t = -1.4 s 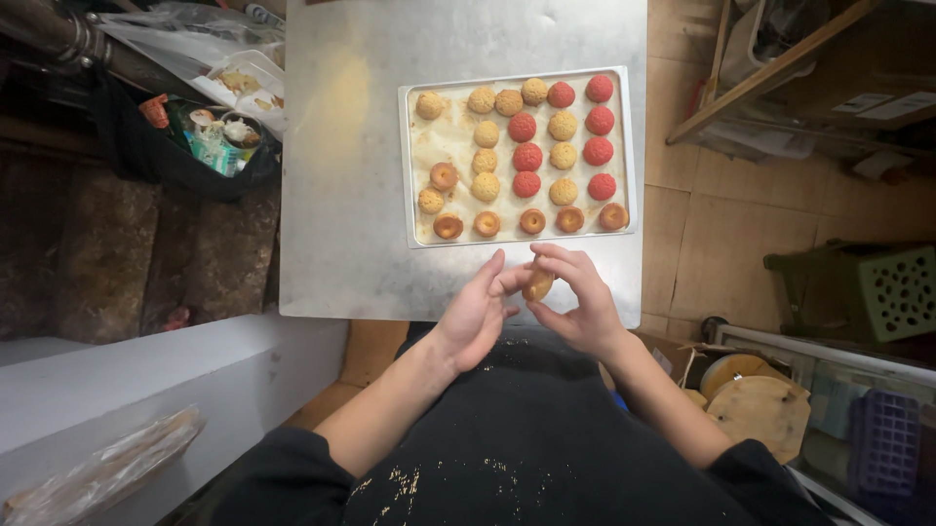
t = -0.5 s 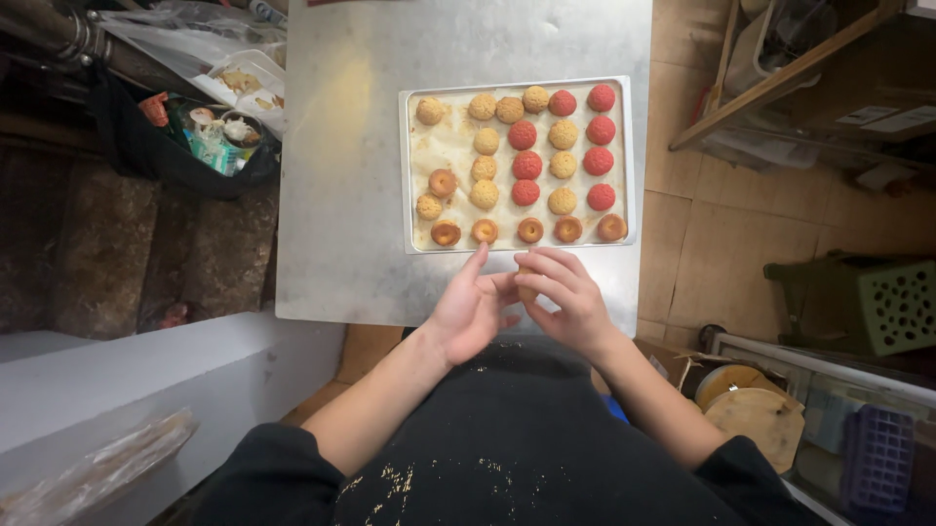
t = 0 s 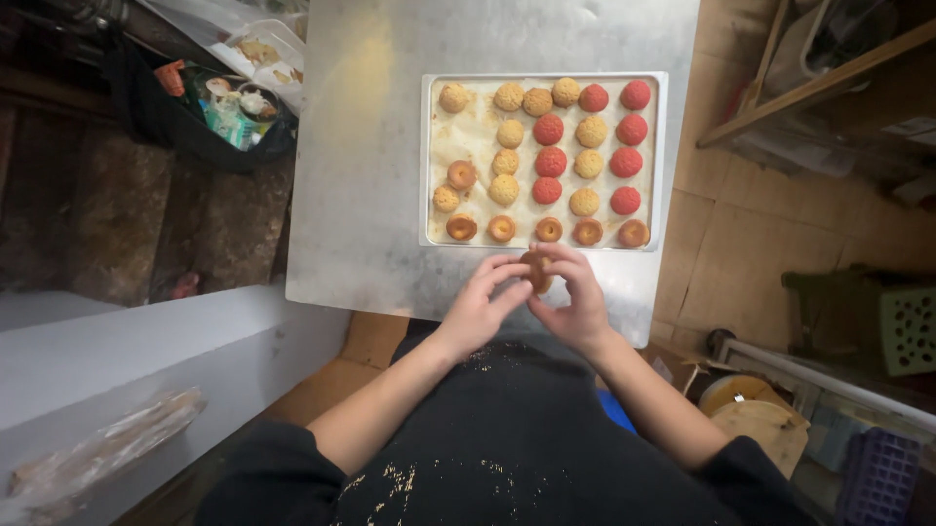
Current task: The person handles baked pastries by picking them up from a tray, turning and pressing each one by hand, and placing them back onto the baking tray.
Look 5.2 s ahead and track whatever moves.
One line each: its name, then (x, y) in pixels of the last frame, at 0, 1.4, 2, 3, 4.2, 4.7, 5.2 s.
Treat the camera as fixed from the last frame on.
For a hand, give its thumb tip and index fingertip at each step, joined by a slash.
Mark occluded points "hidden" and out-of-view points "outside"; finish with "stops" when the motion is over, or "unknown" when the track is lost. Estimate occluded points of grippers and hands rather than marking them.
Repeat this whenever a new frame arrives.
golden choux pastry: (537, 270) (452, 148) (457, 130) stops
golden choux pastry: (453, 98) (453, 98) (457, 89) (567, 275) (651, 394) (658, 408) (651, 413)
left hand: (528, 286)/(533, 272) (449, 159)/(450, 156) (460, 102)/(459, 78) (548, 285)/(553, 253) (607, 396)/(628, 356) (621, 427)/(637, 409) (623, 429)/(637, 396)
right hand: (522, 295)/(542, 269) (506, 289)/(522, 268) (525, 320)/(543, 304) (576, 305)/(576, 255) (597, 387)/(655, 374) (614, 395)/(662, 387) (610, 398)/(652, 383)

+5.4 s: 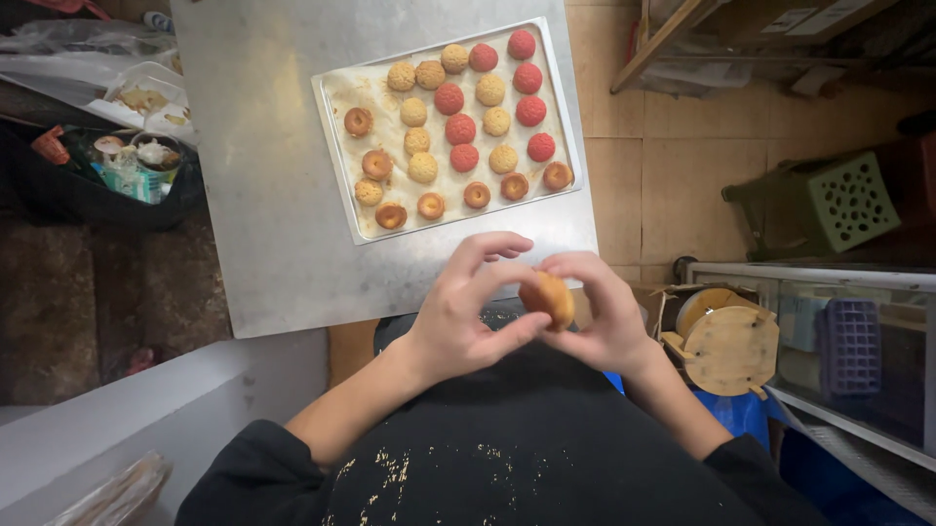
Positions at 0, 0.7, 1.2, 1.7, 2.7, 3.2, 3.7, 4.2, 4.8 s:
golden choux pastry: (548, 300) (555, 281) (549, 286) (524, 273) (443, 264) (402, 251) (380, 246) (350, 227) (347, 87)
left hand: (542, 326)/(535, 282) (552, 327)/(544, 281) (543, 312)/(542, 300) (517, 280)/(530, 277) (428, 256)/(455, 263) (387, 239)/(416, 250) (369, 234)/(395, 241) (343, 239)/(359, 235) (349, 113)/(344, 96)
right hand: (535, 328)/(551, 272) (553, 317)/(541, 253) (546, 323)/(533, 260) (516, 295)/(517, 244) (449, 296)/(424, 240) (401, 274)/(385, 221) (380, 261)/(365, 214) (342, 249)/(340, 199) (454, 332)/(486, 308)

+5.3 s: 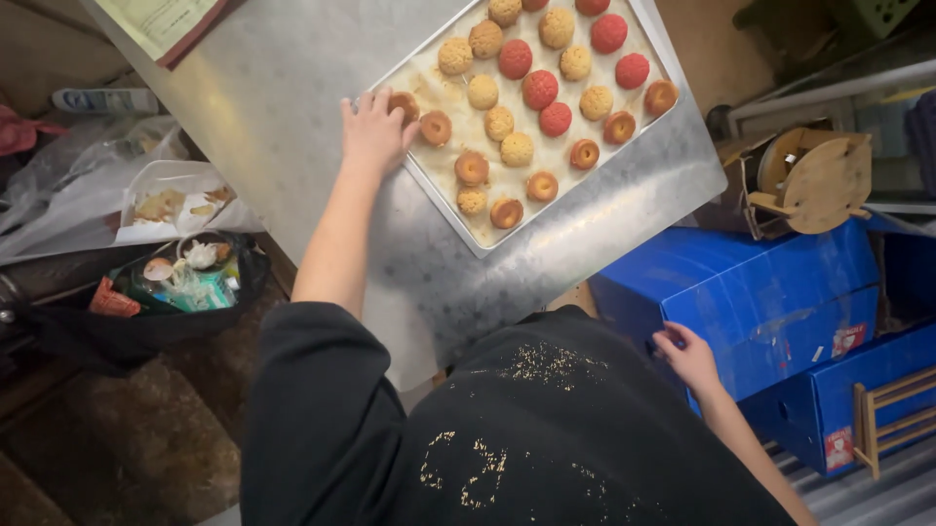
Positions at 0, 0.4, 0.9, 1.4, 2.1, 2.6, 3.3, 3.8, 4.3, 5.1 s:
golden choux pastry: (516, 149) (516, 149) (516, 149) (517, 149) (513, 151) (644, 183) (744, 324) (718, 306) (722, 302) (702, 304)
left hand: (412, 126)/(399, 117) (410, 124)/(406, 118) (467, 132)/(465, 115) (520, 171)/(530, 145) (516, 163)/(521, 144) (645, 203)/(639, 158) (772, 367)/(767, 353) (720, 351)/(705, 307) (745, 360)/(720, 311) (693, 326)/(698, 317)
right hand: (656, 335)/(662, 322) (649, 329)/(651, 316) (652, 330)/(654, 319) (672, 271)/(671, 260) (718, 190)/(711, 180) (726, 211)/(712, 189) (738, 343)/(725, 274) (722, 344)/(716, 264) (723, 340)/(714, 261) (695, 331)/(715, 283)

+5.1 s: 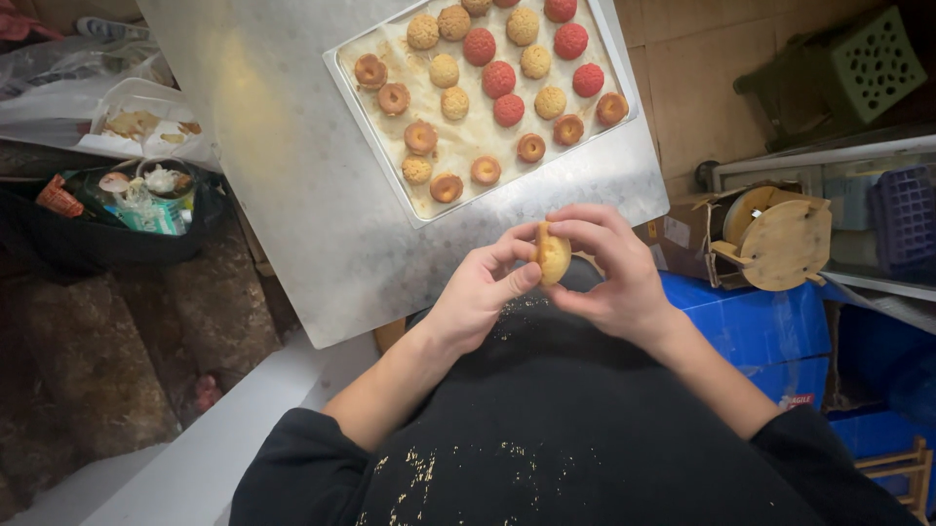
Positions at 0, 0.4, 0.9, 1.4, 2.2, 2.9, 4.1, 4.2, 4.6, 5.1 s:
golden choux pastry: (551, 254) (547, 263) (548, 272) (545, 269) (553, 250) (465, 150) stops
golden choux pastry: (455, 102) (455, 102) (455, 102) (455, 102) (455, 102) (455, 102) (447, 103) (437, 101) (558, 177) (577, 214)
left hand: (534, 269)/(548, 267) (535, 271)/(555, 265) (556, 299)/(550, 288) (530, 269)/(553, 271) (530, 242)/(552, 257) (474, 168)/(463, 159) (464, 110)/(435, 88) (452, 102)/(430, 84) (556, 174)/(561, 157) (558, 231)/(566, 206)
right hand: (547, 284)/(553, 226) (545, 289)/(553, 241) (541, 314)/(543, 249) (535, 288)/(535, 238) (535, 261)/(537, 230) (596, 233)/(595, 191) (640, 211)/(635, 189) (625, 218)/(621, 196) (577, 220)/(598, 145) (562, 248)/(576, 182)

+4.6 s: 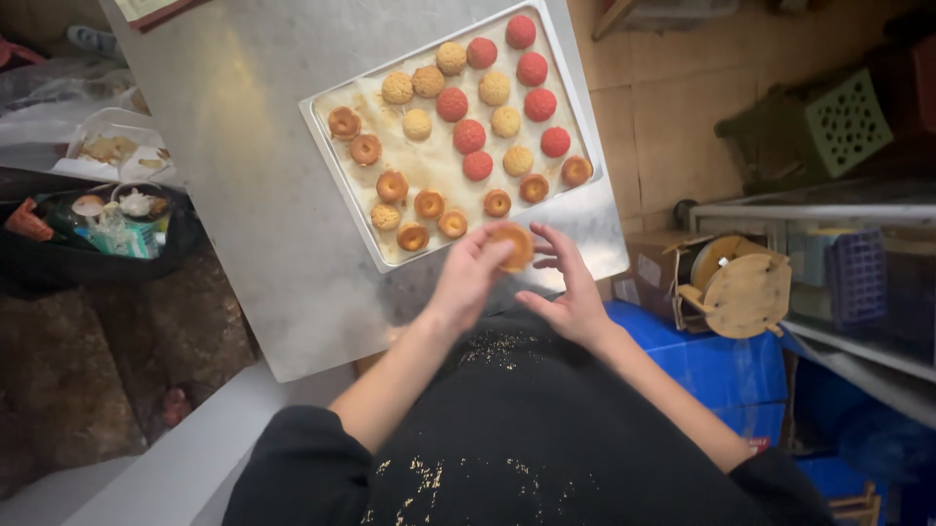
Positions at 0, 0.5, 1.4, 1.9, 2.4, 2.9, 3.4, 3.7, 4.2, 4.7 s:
golden choux pastry: (509, 247) (512, 299) (489, 333) (491, 341) (493, 333) (475, 334) (479, 333) (478, 340) (462, 257) (421, 168)
left hand: (506, 246)/(513, 228) (493, 315)/(501, 292) (485, 348)/(481, 324) (488, 365)/(484, 343) (486, 357)/(493, 338) (467, 341)/(479, 338) (477, 355)/(482, 340) (486, 360)/(478, 349) (473, 278)/(459, 264) (429, 181)/(416, 170)
right hand: (518, 297)/(540, 230) (501, 324)/(515, 267) (487, 348)/(479, 299) (486, 359)/(479, 307) (484, 333)/(497, 310) (469, 341)/(471, 318) (469, 340)/(465, 319) (474, 364)/(461, 323) (498, 326)/(500, 265) (578, 285)/(580, 238)

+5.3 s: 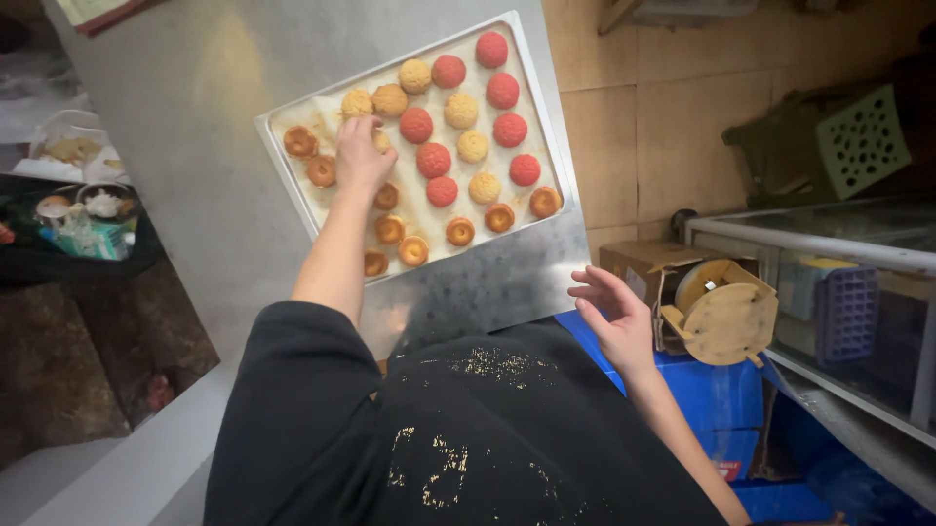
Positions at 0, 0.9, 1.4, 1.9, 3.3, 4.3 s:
golden choux pastry: (379, 142) (401, 349) (484, 362) (481, 349) (380, 377) (402, 385)
parchment paper sheet: (420, 161) (420, 161) (433, 161) (429, 162) (351, 234) (351, 234)
left hand: (390, 149)/(380, 125) (409, 339)/(405, 322) (298, 110)/(303, 97) (293, 121)/(284, 122) (379, 423)/(370, 387) (380, 362)/(415, 366)
right hand: (579, 304)/(586, 268) (426, 347)/(417, 317) (499, 361)/(495, 340) (499, 351)/(495, 331) (402, 374)/(409, 342) (396, 398)/(397, 370)

